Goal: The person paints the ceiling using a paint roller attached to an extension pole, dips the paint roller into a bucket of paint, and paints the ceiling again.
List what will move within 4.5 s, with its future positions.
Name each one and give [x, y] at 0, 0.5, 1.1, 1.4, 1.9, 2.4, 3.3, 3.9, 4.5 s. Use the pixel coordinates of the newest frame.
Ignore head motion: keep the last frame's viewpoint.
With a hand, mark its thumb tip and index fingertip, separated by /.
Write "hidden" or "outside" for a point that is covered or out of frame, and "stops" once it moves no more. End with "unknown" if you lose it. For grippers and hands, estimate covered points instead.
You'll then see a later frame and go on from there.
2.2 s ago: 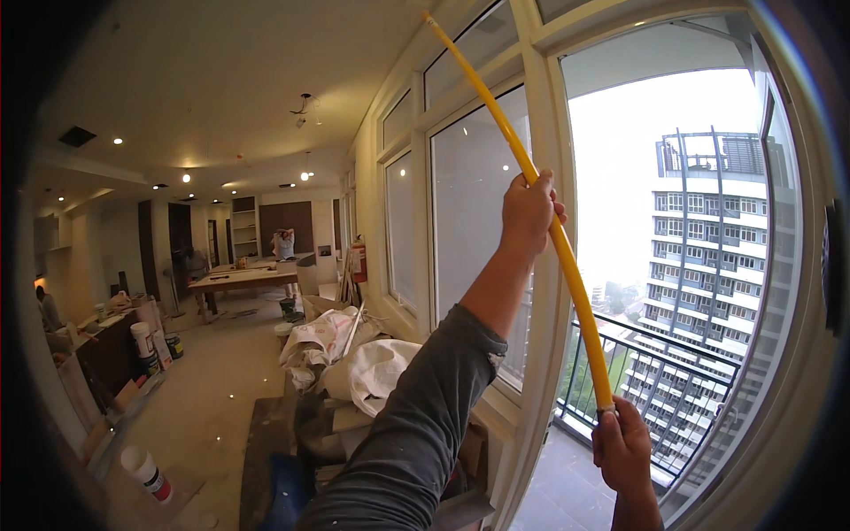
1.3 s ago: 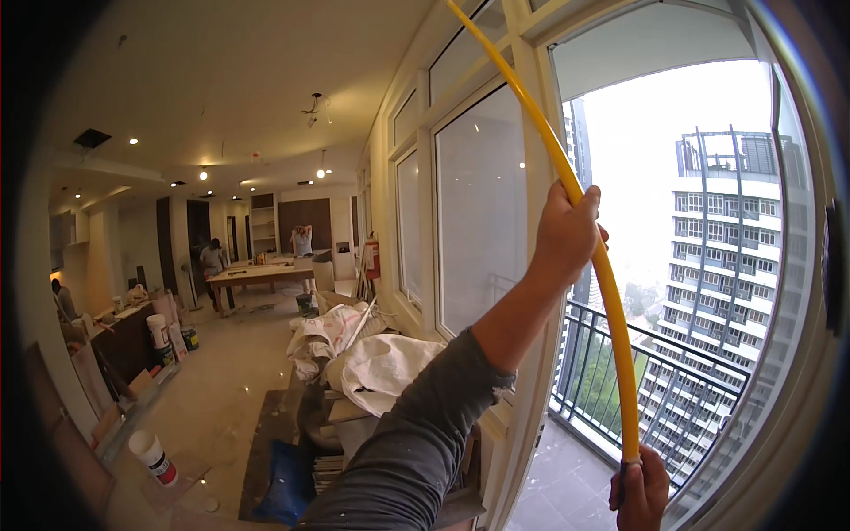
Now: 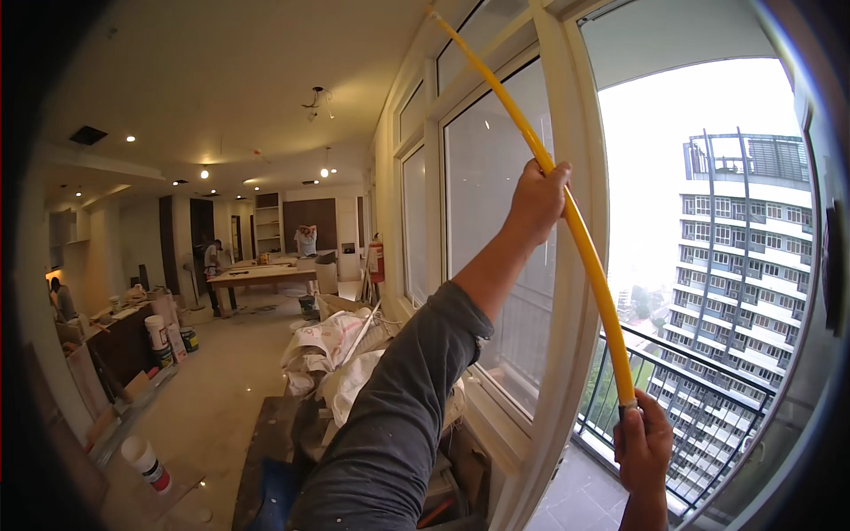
paint roller on yellow extension pole: [545, 161] [698, 194] [762, 228] [683, 190] [537, 188] [467, 174] [551, 191] [727, 247] [773, 254]
left hand: [564, 161]/[562, 169] [738, 217]/[716, 215] [813, 257]/[779, 242] [722, 205]/[694, 203] [566, 209]/[542, 193] [489, 184]/[486, 178] [581, 213]/[556, 192] [785, 339]/[737, 262] unknown
right hand: [630, 409]/[628, 389] [708, 520]/[706, 498] unknown

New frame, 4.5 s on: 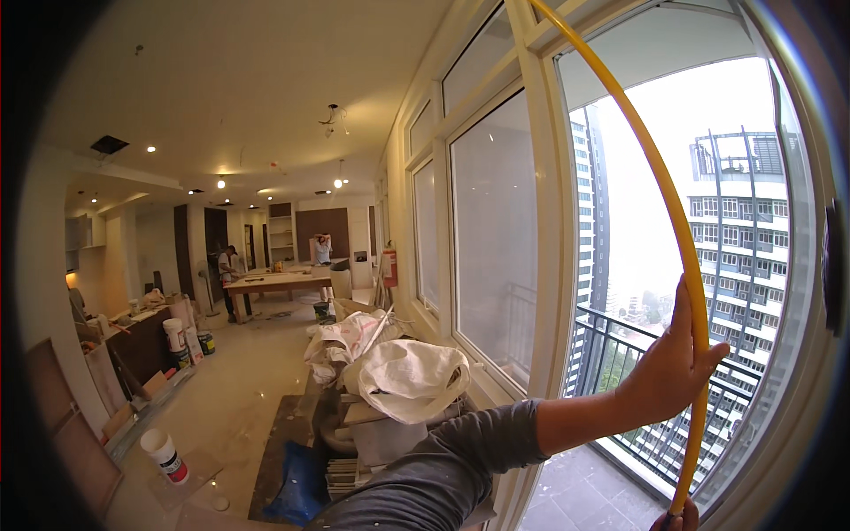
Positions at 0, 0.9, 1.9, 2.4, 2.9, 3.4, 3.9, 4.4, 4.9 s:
paint roller on yellow extension pole: [684, 236] [557, 216] [458, 189] [455, 187] [499, 196] [586, 220] [669, 240] [586, 226] [501, 201]
left hand: [724, 342]/[685, 275] [588, 250]/[564, 217] [479, 192]/[478, 189] [476, 190]/[475, 189] [526, 214]/[517, 200] [624, 278]/[595, 232] [707, 349]/[667, 275] [619, 280]/[590, 231] [528, 217]/[517, 200]
right hand: [674, 520]/[679, 498] [613, 423]/[607, 408] [501, 282]/[504, 280] [501, 285]/[503, 283] [559, 362]/[556, 349] [621, 485]/[621, 464] outside/[656, 516] [622, 480]/[622, 459] [563, 370]/[563, 357]

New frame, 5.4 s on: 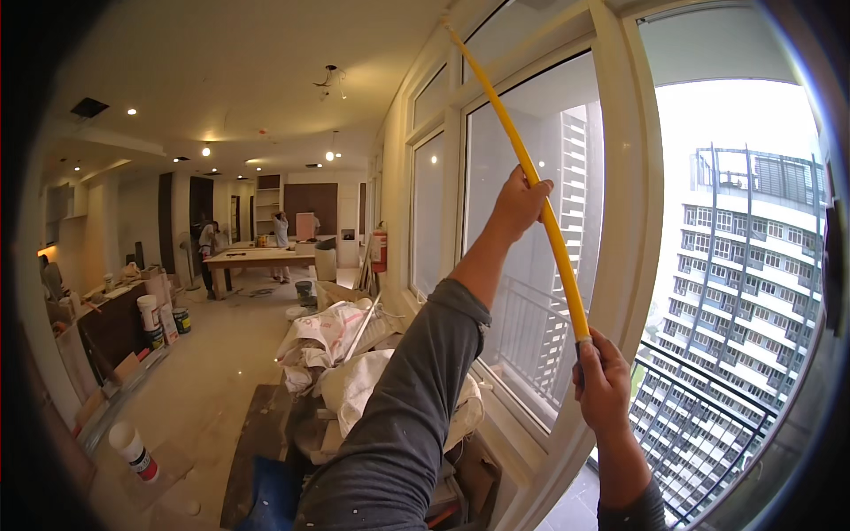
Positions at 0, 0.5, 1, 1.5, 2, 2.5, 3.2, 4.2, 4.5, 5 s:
paint roller on yellow extension pole: [527, 166] [527, 167] [634, 212] [784, 284] [742, 273] [315, 378] [125, 415] [104, 484] [98, 472] [79, 448]
left hand: [552, 179]/[544, 175] [549, 181]/[541, 177] [671, 261]/[650, 223] unknown
right hand: [588, 342]/[585, 327] [582, 332]/[578, 320] [657, 481]/[656, 456] unknown

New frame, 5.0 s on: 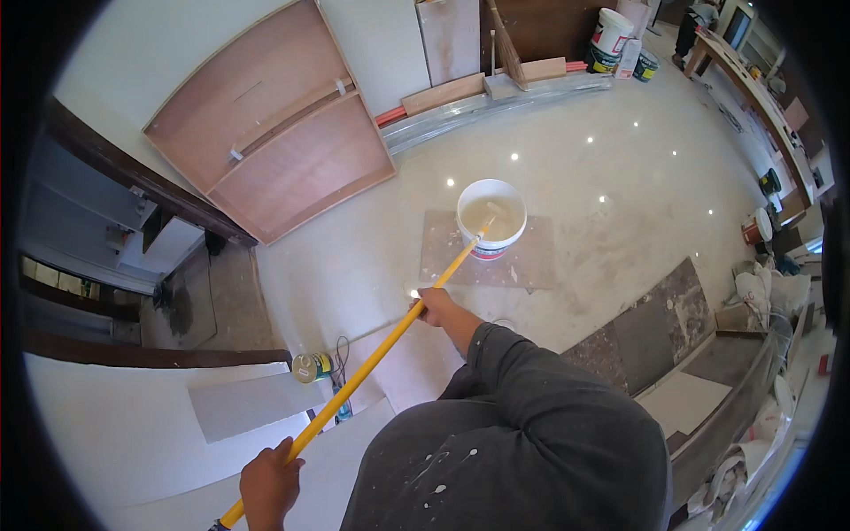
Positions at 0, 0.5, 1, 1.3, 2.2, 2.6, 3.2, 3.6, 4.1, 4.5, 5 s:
paint roller on yellow extension pole: [376, 357] [377, 297] [386, 278] [385, 290] [391, 387] [412, 387] [456, 311] [627, 283] hidden hidden hidden
left hand: [304, 461]/[289, 442] [292, 359]/[283, 337] [281, 341]/[276, 319] [270, 382]/[260, 359] [326, 500]/[311, 488] [350, 503]/[340, 491] [385, 473]/[376, 465] [515, 408]/[519, 391] outside unknown
right hand: [419, 284]/[419, 289] [430, 249]/[427, 256] [425, 248]/[422, 255] [420, 257]/[418, 265] [420, 321]/[421, 323] [428, 325]/[431, 322] [438, 330]/[450, 311] [581, 374]/[623, 332] outside outside unknown

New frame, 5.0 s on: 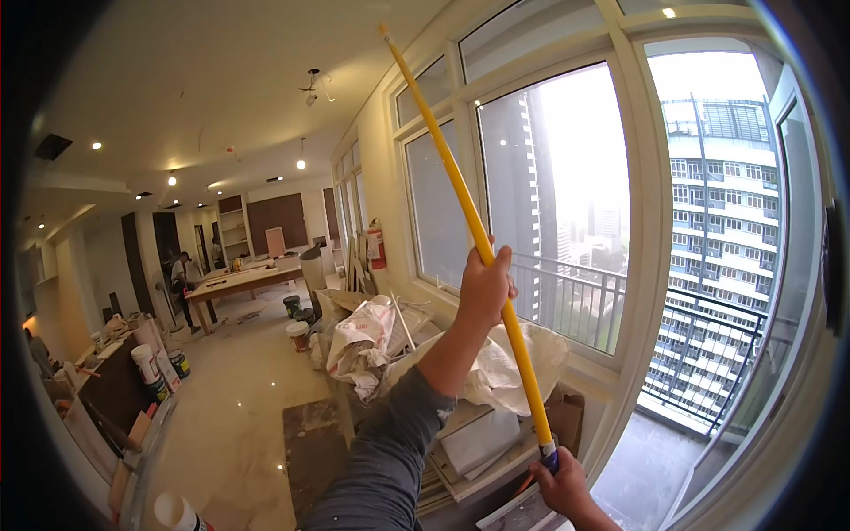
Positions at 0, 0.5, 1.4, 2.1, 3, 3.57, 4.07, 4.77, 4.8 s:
paint roller on yellow extension pole: [478, 232] [533, 180] [546, 153] [670, 187] [733, 217] [671, 192] [585, 171] [562, 166] [567, 166]
left hand: [507, 245]/[497, 237] [544, 180]/[543, 187] [543, 149]/[541, 153] [671, 192]/[660, 191] [765, 249]/[741, 226] [678, 209]/[660, 195] [585, 179]/[577, 174] [562, 172]/[557, 170] [568, 174]/[561, 171]
right hand: [534, 462]/[547, 461] [572, 365]/[576, 358] [593, 295]/[594, 295] [698, 379]/[695, 369] [735, 422]/[730, 413] [700, 367]/[694, 361] [627, 310]/[623, 307] [604, 292]/[603, 288] [610, 296]/[609, 293]

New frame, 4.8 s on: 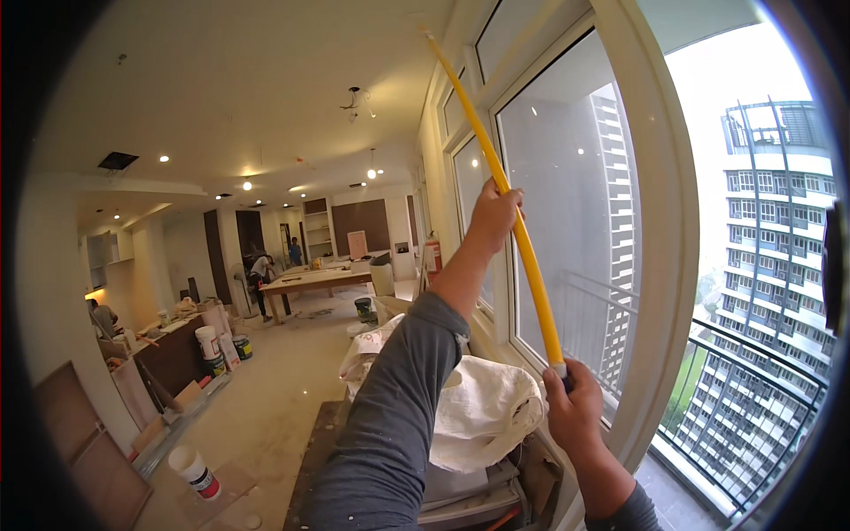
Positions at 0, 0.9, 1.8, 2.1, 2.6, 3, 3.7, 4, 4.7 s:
paint roller on yellow extension pole: [499, 177] [751, 255] [792, 292] [749, 254] [644, 217] [534, 181] [446, 166] [431, 166] [510, 178]
left hand: [521, 187]/[516, 183] [799, 364]/[777, 284] unknown

